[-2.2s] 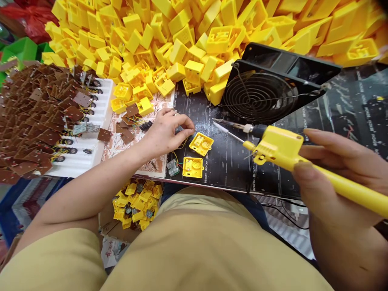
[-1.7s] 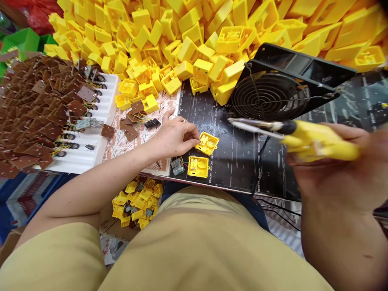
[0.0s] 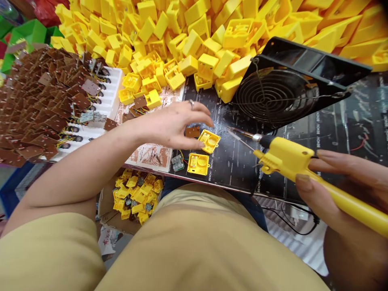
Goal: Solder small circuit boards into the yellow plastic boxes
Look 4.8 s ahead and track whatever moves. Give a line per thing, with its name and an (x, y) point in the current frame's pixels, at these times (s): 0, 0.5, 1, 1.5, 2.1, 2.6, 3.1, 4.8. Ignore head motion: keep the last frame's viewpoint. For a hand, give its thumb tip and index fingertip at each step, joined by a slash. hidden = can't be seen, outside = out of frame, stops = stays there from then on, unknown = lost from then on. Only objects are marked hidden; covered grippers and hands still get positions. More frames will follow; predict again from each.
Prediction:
yellow soldering gun: hidden hidden hidden hidden (239, 132) (238, 133) (234, 137) (256, 140)
yellow plastic box: hidden hidden hidden (188, 149) (178, 154) (182, 165) (188, 158) (188, 158)
yellow plastic box: hidden hidden hidden (210, 148) (213, 155) (213, 161) (214, 161) (210, 162)
left hand: (202, 149)/(212, 137) (126, 191)/(141, 176) (176, 98)/(168, 78) (204, 161)/(209, 131) (177, 144)/(171, 140) (176, 169)/(192, 168) (190, 168)/(189, 149) (142, 159)/(150, 159)

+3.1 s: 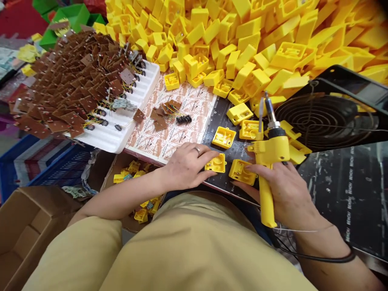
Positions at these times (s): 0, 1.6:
yellow soldering gun: (272, 151) (302, 159)
left hand: (215, 173)/(216, 155) (167, 155)/(173, 156)
right hand: (239, 177)/(244, 167) (257, 179)/(253, 171)

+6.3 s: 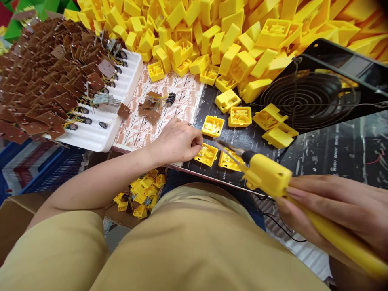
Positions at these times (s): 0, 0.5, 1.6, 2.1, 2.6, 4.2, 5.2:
yellow soldering gun: (268, 175) (292, 134) (253, 104) (272, 112) (297, 123) (276, 158) (271, 158)
left hand: (195, 145)/(197, 148) (198, 146)/(198, 149) (197, 110)/(195, 114) (204, 134)/(203, 136) (199, 136)/(201, 136) (207, 130)/(206, 132) (207, 131)/(206, 133)
right hand: (268, 197)/(274, 192) (257, 168)/(254, 147) (223, 146)/(227, 131) unknown

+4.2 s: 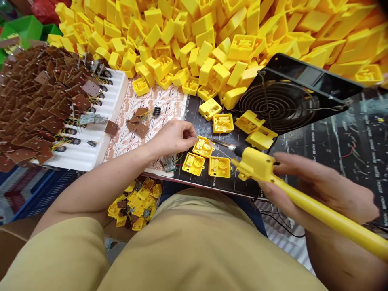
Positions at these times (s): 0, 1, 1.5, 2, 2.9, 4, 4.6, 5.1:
yellow soldering gun: (256, 165) (251, 165) (252, 164) (253, 164) (254, 165) (257, 170) (241, 174) (261, 170)
right hand: (261, 179)/(275, 157) (264, 184)/(265, 184) unknown

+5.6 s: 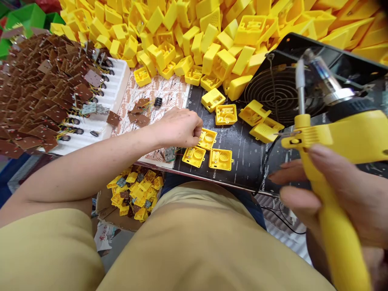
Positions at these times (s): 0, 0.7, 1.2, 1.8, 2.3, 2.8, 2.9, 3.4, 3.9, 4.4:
yellow soldering gun: (333, 141) (272, 142) (281, 138) (255, 134) (235, 138) (220, 141) (219, 145) (246, 145) (225, 140) (247, 140)
yellow plastic box: (194, 156) (132, 194) hidden hidden hidden hidden hidden hidden hidden hidden
yellow plastic box: (207, 139) (142, 177) hidden hidden hidden hidden hidden hidden hidden hidden
yellow plastic box: (221, 159) (224, 155) (232, 150) (222, 154) (209, 157) (200, 160) (198, 165) (224, 174) (227, 170) (231, 164)
yellow plastic box: (226, 115) (226, 115) (228, 116) (208, 157) stops
yellow plastic box: (213, 99) (213, 99) (210, 95) hidden hidden (139, 186) (155, 167) (168, 153) (183, 162) (183, 162)
left hand: (193, 137)/(194, 140) (138, 197)/(153, 179) (223, 126)/(233, 107) (175, 164)/(177, 141) (161, 196)/(170, 186) (155, 188)/(154, 167) (166, 169)/(163, 147) (181, 157)/(174, 136) (167, 139)/(168, 131) (143, 106)/(142, 111)
right hand: (278, 179)/(307, 151) (225, 167)/(235, 157) (230, 162)/(243, 149) (213, 172)/(226, 152) unknown

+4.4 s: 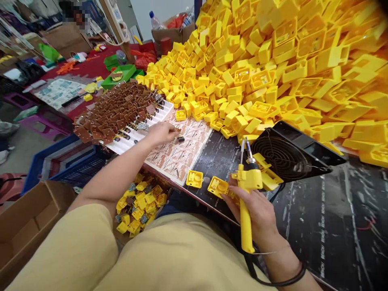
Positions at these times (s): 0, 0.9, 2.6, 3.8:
yellow soldering gun: (249, 179) (257, 179) (232, 206) (263, 206)
left hand: (178, 134)/(175, 136) (190, 101)/(188, 107) (196, 172)/(196, 173) (199, 172)/(198, 172)
right hand: (227, 193)/(229, 187) (231, 193)/(233, 186) (235, 218)/(238, 203) (238, 231)/(239, 210)

